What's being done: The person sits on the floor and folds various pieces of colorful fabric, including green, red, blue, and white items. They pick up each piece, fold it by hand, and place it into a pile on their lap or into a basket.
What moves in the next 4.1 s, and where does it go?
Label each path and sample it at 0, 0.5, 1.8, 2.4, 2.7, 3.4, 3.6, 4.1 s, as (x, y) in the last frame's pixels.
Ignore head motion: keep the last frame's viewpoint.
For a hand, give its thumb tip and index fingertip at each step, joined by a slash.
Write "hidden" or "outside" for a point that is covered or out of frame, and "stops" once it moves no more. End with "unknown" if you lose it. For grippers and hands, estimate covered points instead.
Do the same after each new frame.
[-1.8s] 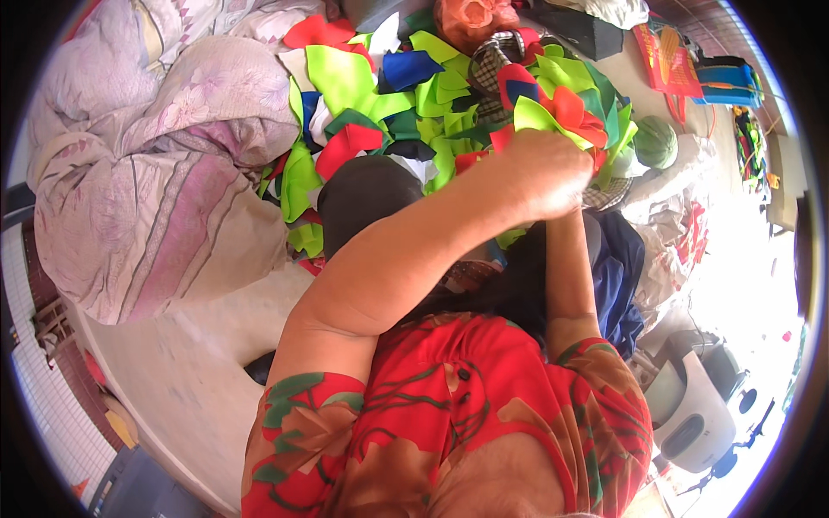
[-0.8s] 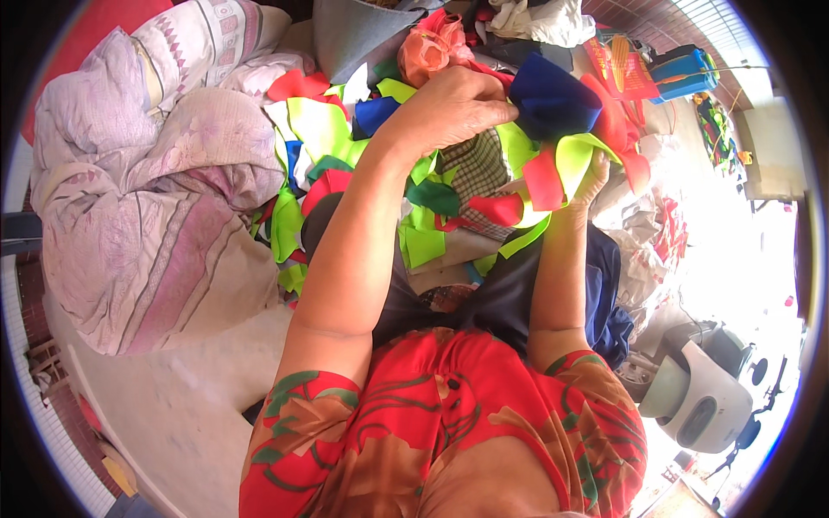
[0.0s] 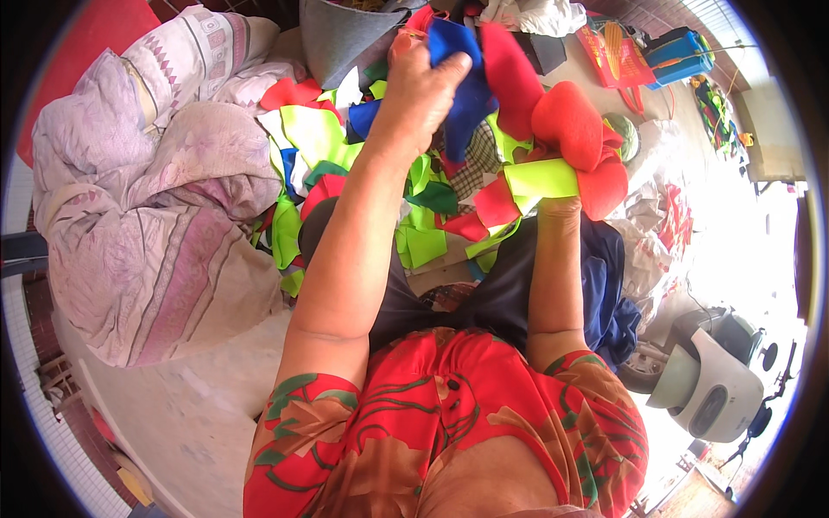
bunch of red, blue and lime fabric pieces: (538, 123) (505, 137) (591, 96) (529, 146) stops
checkered cloth bag: (482, 162) (482, 162) (488, 173) (471, 179) (464, 176) (443, 170) (442, 169) (452, 173)
left hand: (469, 59)/(466, 48) (497, 69)/(502, 78) (463, 41)/(467, 48) (451, 34)/(457, 42) (447, 32)/(451, 38) (442, 31)/(450, 39) (429, 26)/(438, 32) (423, 25)/(429, 33)
right hand: (562, 131)/(556, 115) (506, 155)/(521, 109) (603, 88)/(621, 83) (529, 156)/(532, 142) (531, 141)/(532, 135) (430, 212)/(441, 176) (428, 218)/(431, 192) (397, 236)/(399, 227)

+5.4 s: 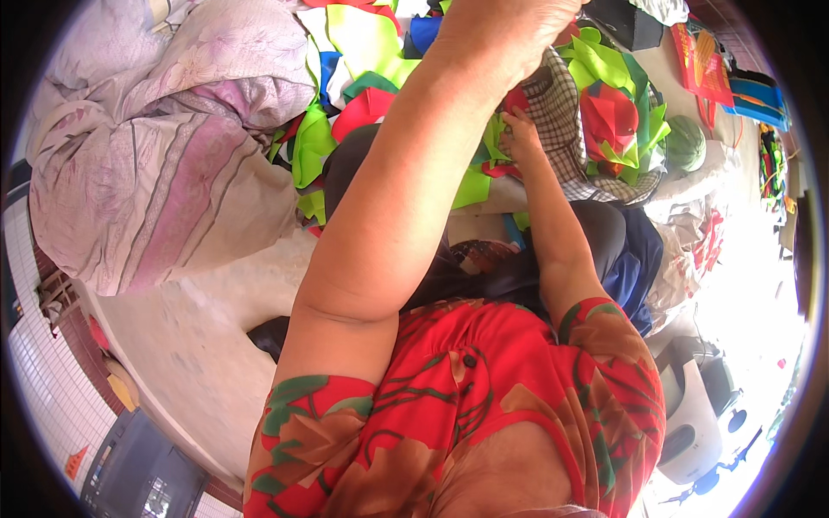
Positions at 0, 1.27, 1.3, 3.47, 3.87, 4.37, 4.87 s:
checkered cloth bag: (566, 133) (645, 179) stops
small red fabric piece: (514, 101) (582, 95) (590, 101) outside outside outside (639, 515)
left hand: outside (593, 51)/(622, 35) (588, 65)/(625, 49) outside outside outside/(659, 517) outside/(666, 509)
right hand: (501, 113)/(510, 106) (623, 161)/(602, 99) (626, 167)/(607, 102) (592, 240)/(607, 228) (591, 236)/(605, 222) unknown

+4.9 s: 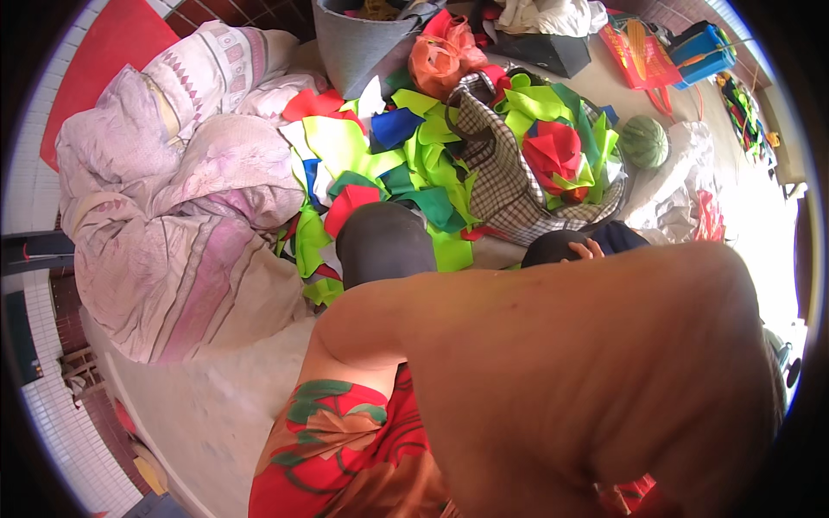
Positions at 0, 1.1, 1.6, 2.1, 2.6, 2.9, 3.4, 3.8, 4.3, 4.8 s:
small red fabric piece: (631, 496) (715, 409) (531, 20) (532, 25) (776, 394) hidden hidden hidden hidden hidden
left hand: (644, 498)/(678, 480) outside/(646, 9) outside/(532, 0) (515, 10)/outside unknown

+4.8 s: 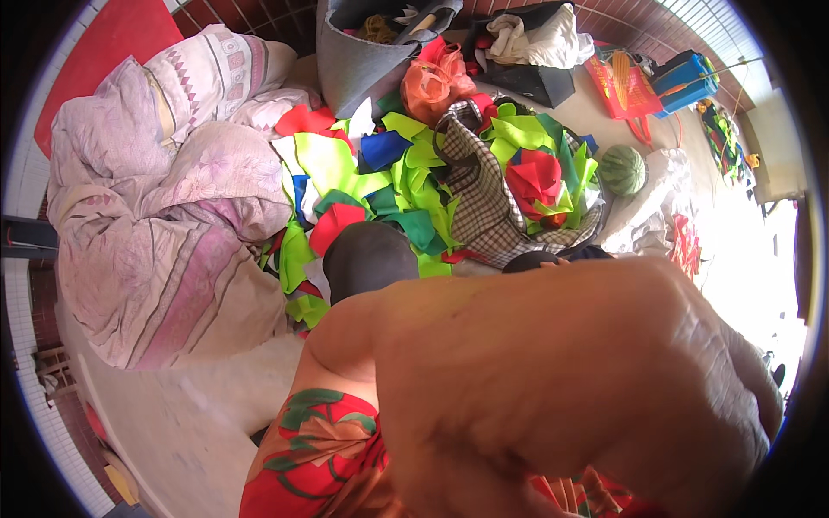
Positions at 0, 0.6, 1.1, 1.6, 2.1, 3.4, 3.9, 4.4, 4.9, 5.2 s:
small red fabric piece: hidden (642, 496) (624, 495) (652, 79) (530, 25) (522, 65) (533, 105) (540, 113) (528, 107) (571, 89)
left hand: outside outside outside (596, 67)/(644, 59) (484, 16)/(526, 23) (503, 49)/(514, 45) (521, 88)/(528, 84) (523, 100)/(521, 92) (537, 107)/(533, 101) (570, 94)/(573, 70)
right hand: (534, 276)/(543, 259) (532, 275)/(540, 258) (532, 275)/(540, 259) (528, 273)/(536, 257) (528, 275)/(536, 258) (542, 239)/(538, 226) (556, 141)/(549, 126) (544, 134)/(550, 128) (577, 161)/(579, 131) (541, 260)/(552, 239)

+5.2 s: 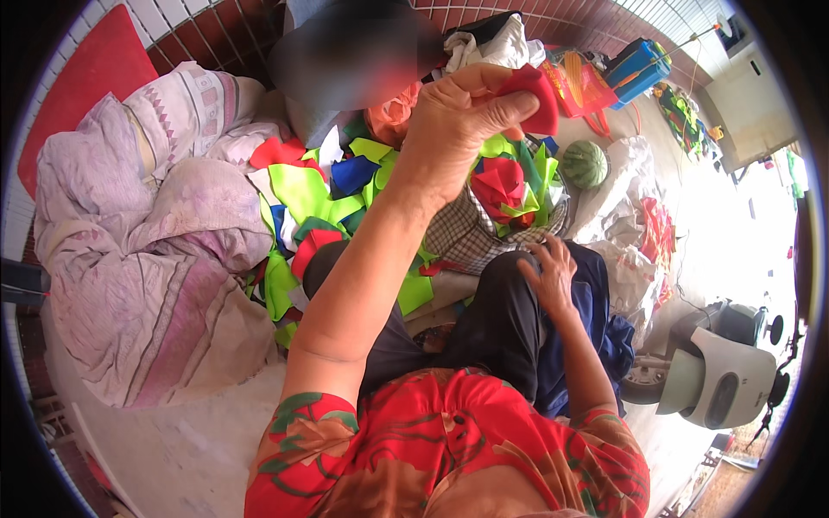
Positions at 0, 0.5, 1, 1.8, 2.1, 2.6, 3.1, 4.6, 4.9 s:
small red fabric piece: (532, 98) hidden hidden hidden hidden hidden hidden (576, 117) (546, 99)
left hand: (531, 102)/(534, 83) (643, 474)/(710, 425) (598, 476)/(651, 448) (611, 482)/(662, 454) (621, 482)/(669, 454) (652, 455)/(692, 425) (636, 456)/(681, 423) (555, 104)/(583, 102) (528, 98)/(544, 75)
right hand: (523, 264)/(532, 244) (512, 296)/(526, 267) stops

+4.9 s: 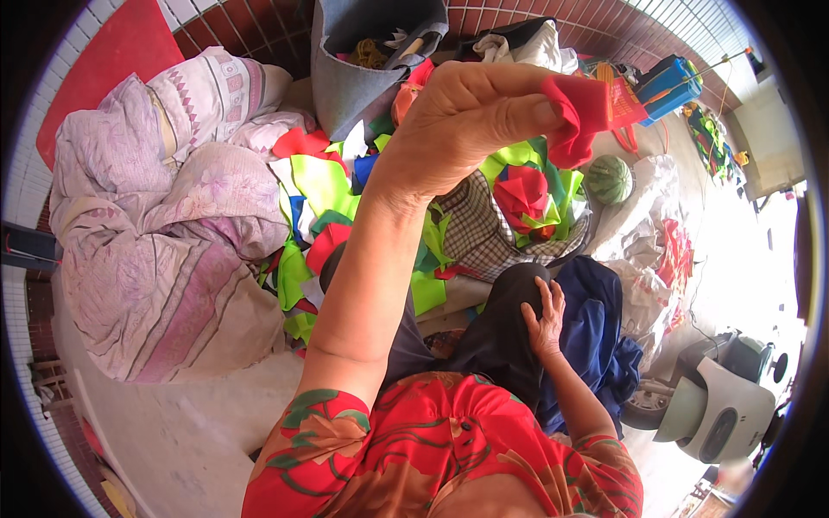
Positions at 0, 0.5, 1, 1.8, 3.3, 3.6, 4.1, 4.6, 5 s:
small red fabric piece: (576, 117) (568, 106) (653, 282) hidden (543, 223) hidden hidden hidden hidden
left hand: (558, 115)/(577, 89) (560, 122)/(569, 80) (635, 285)/(655, 261) (576, 500)/(591, 493) (546, 249)/(546, 245) (450, 188)/(443, 184) (404, 186)/(393, 178) (443, 220)/(435, 207) (447, 223)/(440, 209)

